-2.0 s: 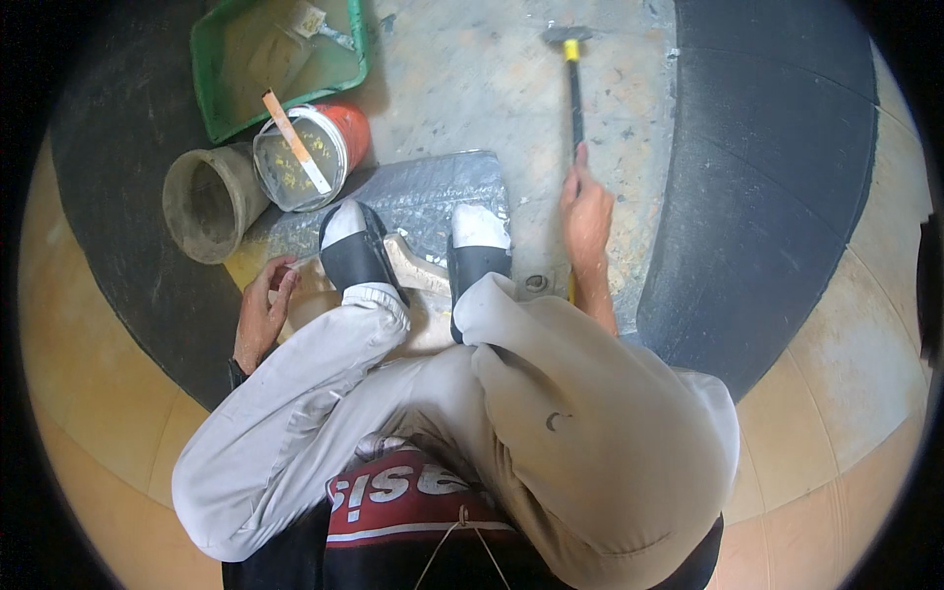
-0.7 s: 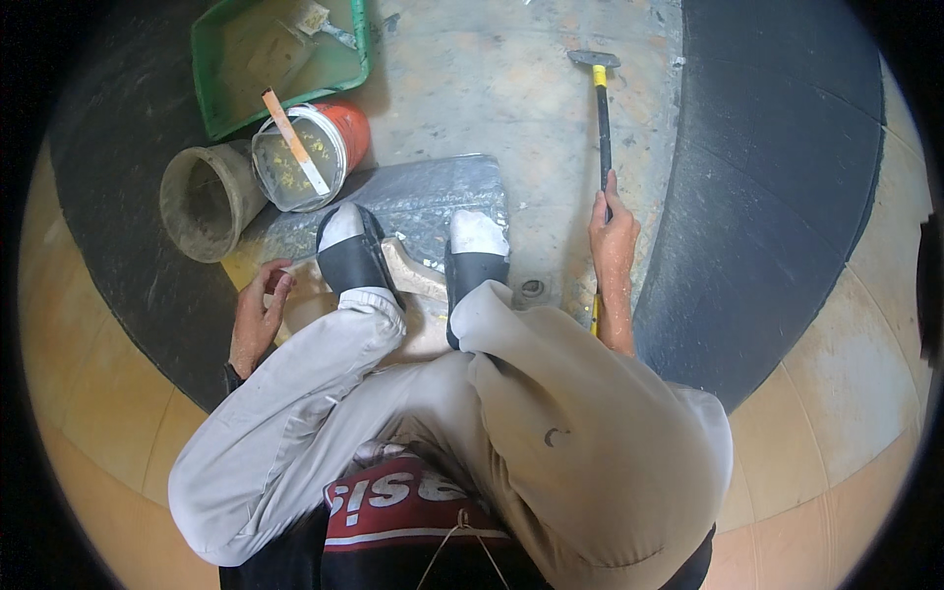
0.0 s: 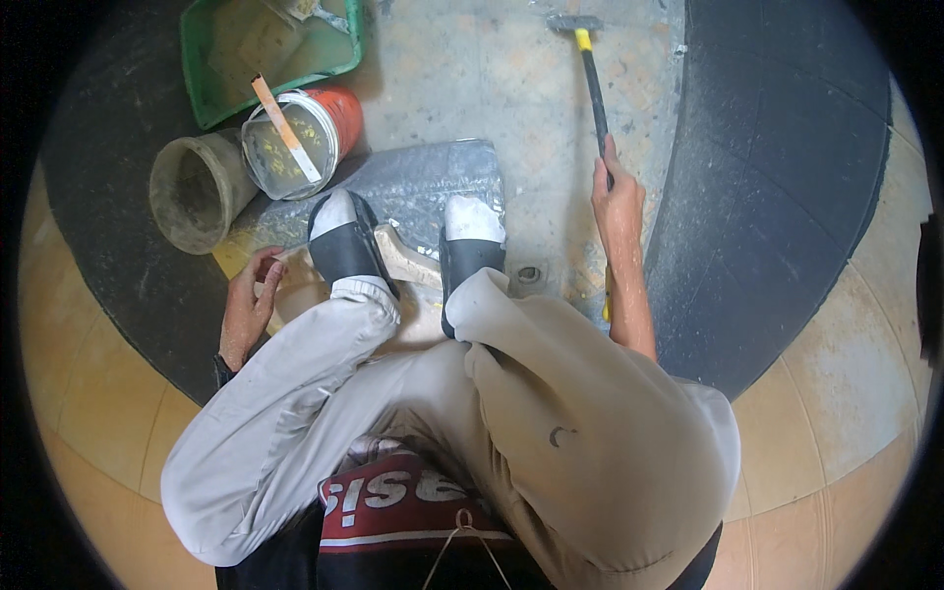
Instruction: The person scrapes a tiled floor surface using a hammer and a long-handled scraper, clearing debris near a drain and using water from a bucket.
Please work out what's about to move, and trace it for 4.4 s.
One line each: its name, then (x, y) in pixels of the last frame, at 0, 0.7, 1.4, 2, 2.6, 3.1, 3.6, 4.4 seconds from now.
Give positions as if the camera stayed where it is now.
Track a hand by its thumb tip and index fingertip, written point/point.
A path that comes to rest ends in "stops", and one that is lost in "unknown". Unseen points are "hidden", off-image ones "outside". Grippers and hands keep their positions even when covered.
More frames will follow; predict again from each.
long-handled black and yellow scraper: (602, 130) (612, 143) (584, 131) (558, 133) (555, 135) (552, 132) (574, 136) (582, 136)
right hand: (605, 169)/(613, 148) (604, 168)/(620, 158) (575, 166)/(570, 185) (554, 168)/(554, 187) (547, 170)/(545, 187) (552, 167)/(550, 184) (567, 169)/(564, 185) (576, 168)/(573, 186)

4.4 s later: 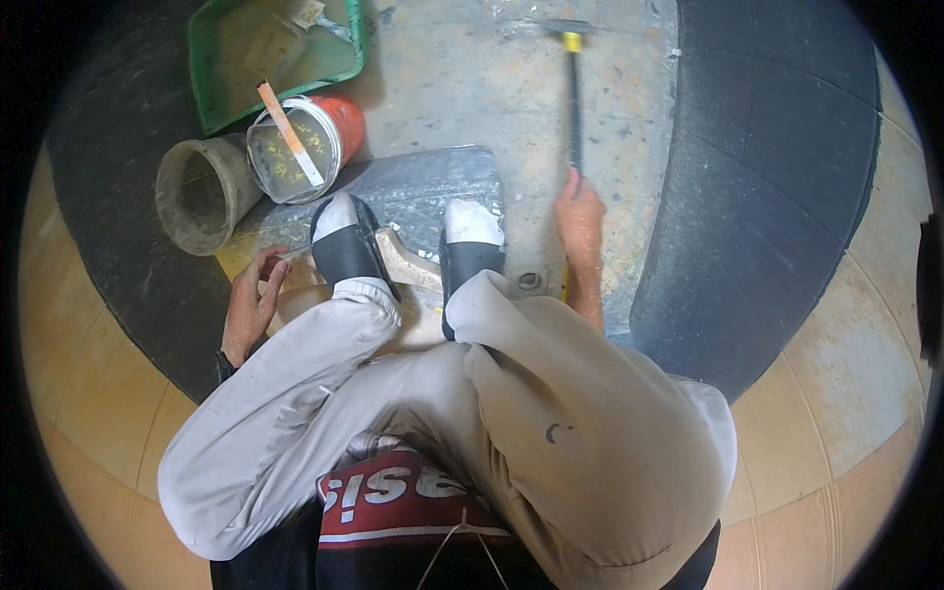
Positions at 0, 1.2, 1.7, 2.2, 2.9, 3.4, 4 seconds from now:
long-handled black and yellow scraper: (575, 139) (585, 145) (552, 235) (529, 60) (609, 241) (580, 46) (657, 99)
left hand: (283, 264)/(285, 252) (284, 262)/(285, 250) (285, 267)/(285, 256) (288, 269)/(287, 253) (296, 239)/(298, 223) (297, 192)/(296, 168) (281, 177)/(281, 153)
right hand: (571, 170)/(569, 188) (576, 172)/(573, 189) (560, 266)/(550, 286) (540, 89)/(547, 102) (622, 277)/(625, 273) (588, 96)/(599, 70) (658, 143)/(661, 126)

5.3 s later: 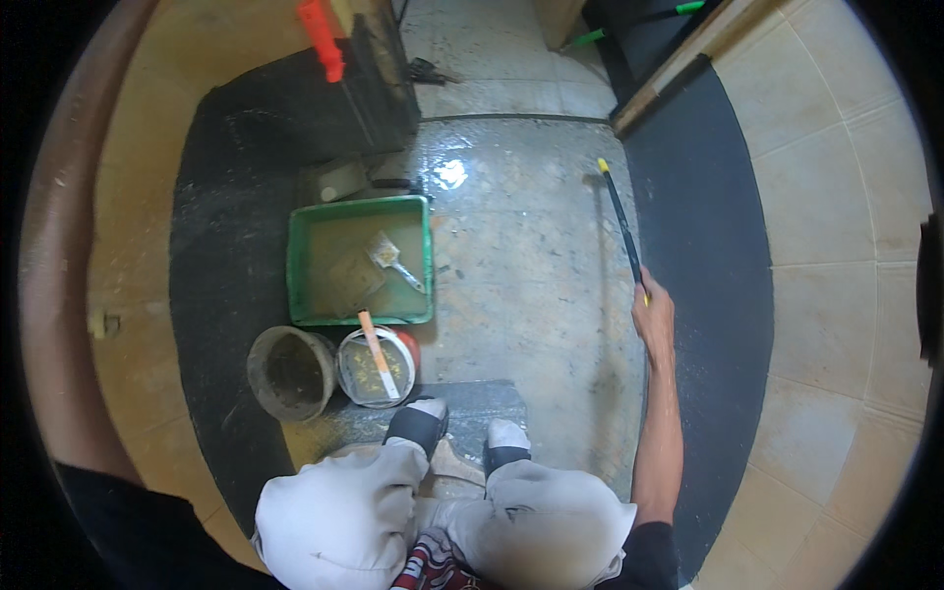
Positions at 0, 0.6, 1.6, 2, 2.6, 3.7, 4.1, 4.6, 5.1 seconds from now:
long-handled black and yellow scraper: (624, 229) (634, 158) (658, 428) (624, 392) (630, 376) (609, 376) (619, 395) stops
clear square plastic container: (354, 277) (354, 277) (354, 277) (354, 277) (354, 277) (354, 277) (354, 277) (361, 250) (377, 254)
left hand: outside (286, 363)/(289, 361) (341, 410)/(344, 403) (341, 428)/(344, 417) (176, 531)/(171, 494) (310, 218)/(307, 207) (340, 263)/(334, 244) (340, 261)/(332, 249) (365, 276)/(356, 263)
right hand: (644, 285)/(648, 265) (659, 191)/(658, 181) (674, 476)/(680, 462) (619, 465)/(610, 463) (636, 445)/(627, 442) (623, 445)/(615, 443) (621, 468)/(613, 466) (625, 474)/(616, 473) unknown

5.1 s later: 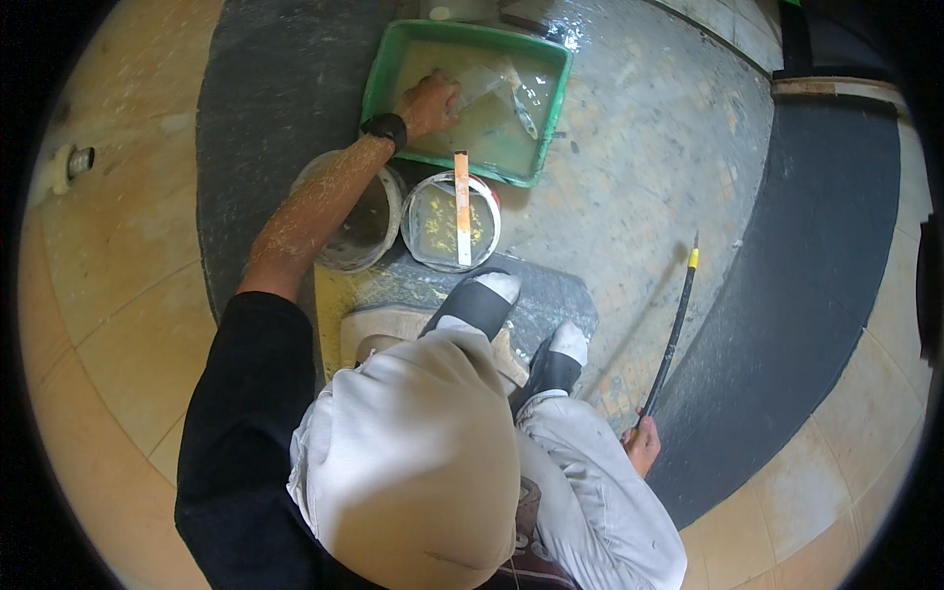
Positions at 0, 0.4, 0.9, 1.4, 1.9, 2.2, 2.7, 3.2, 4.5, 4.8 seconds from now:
long-handled black and yellow scraper: (675, 344) (673, 340) (675, 339) (678, 345) (678, 351) (676, 343) (674, 349) (663, 389) (715, 269) (730, 225)
clear square plastic container: (475, 97) (486, 113) (486, 110) (492, 103) (501, 94) (513, 64) (567, 39) (697, 77) (452, 127) (464, 96)
left hand: (453, 118)/(447, 101) (468, 138)/(467, 119) (464, 134)/(465, 116) (457, 100)/(460, 88) (449, 88)/(459, 71) (460, 65)/(465, 45) (536, 33)/(519, 18) (691, 82)/(690, 36) (445, 108)/(425, 93) (513, 155)/(512, 133)

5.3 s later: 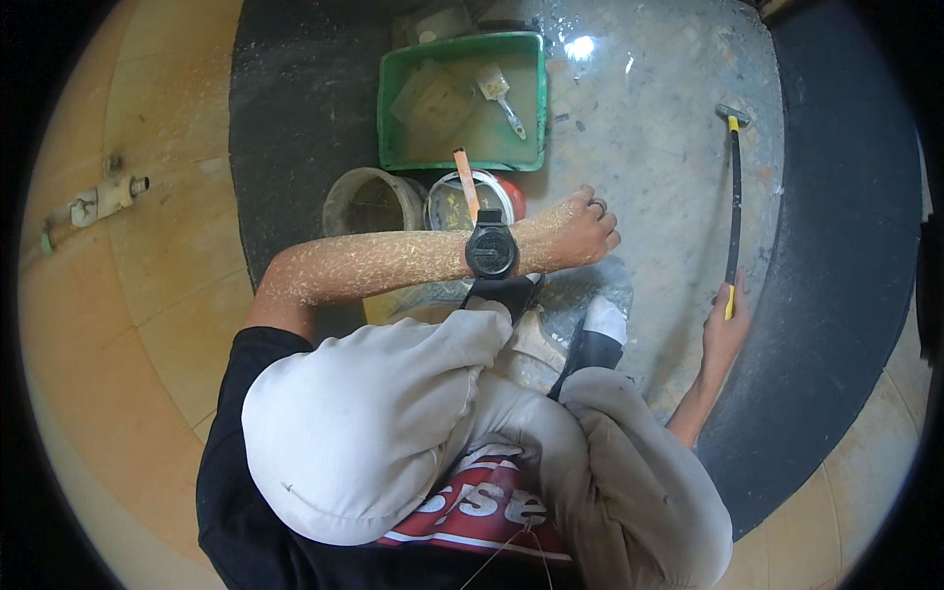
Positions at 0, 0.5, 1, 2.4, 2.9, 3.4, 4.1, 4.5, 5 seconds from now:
long-handled black and yellow scraper: (736, 206) (757, 178) (785, 185) (753, 187) (747, 187) (760, 193) (779, 178) (785, 157) (754, 150)
left hand: (580, 241)/(590, 231) (532, 249)/(530, 234) (533, 254)/(530, 240) (521, 259)/(520, 248) (522, 254)/(520, 246) (518, 259)/(519, 252) (520, 238)/(520, 229) (545, 220)/(541, 207) (574, 185)/(573, 175)
right hand: (727, 281)/(742, 264) (752, 245)/(759, 230) (787, 249)/(786, 246) (735, 246)/(729, 264) (735, 250)/(730, 270) (753, 257)/(747, 257) (772, 226)/(763, 233) (774, 201)/(766, 208) (755, 195)/(748, 204)

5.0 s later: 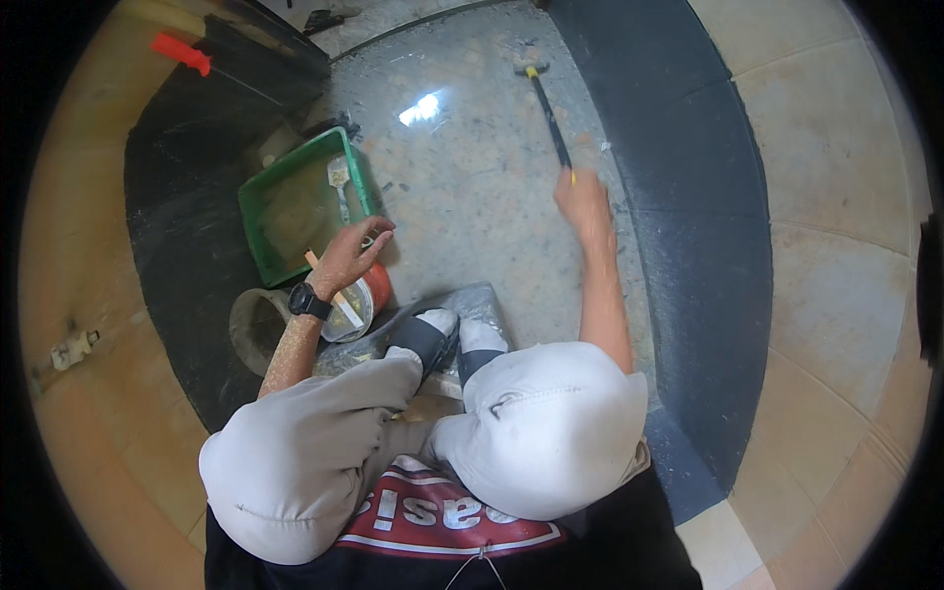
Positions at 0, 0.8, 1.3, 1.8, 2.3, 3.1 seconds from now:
long-handled black and yellow scraper: (552, 122) (549, 158) (517, 171) (525, 141) (530, 171) (513, 179)
left hand: (393, 236)/(394, 228) (526, 172)/(523, 177) (526, 142)/(528, 157) (523, 128)/(518, 139) (532, 156)/(525, 149) (506, 153)/(498, 156)
right hand: (569, 161)/(573, 173) (581, 209)/(590, 211) (508, 235)/(521, 216) (510, 207)/(519, 189) (509, 222)/(518, 206) (479, 242)/(481, 257)

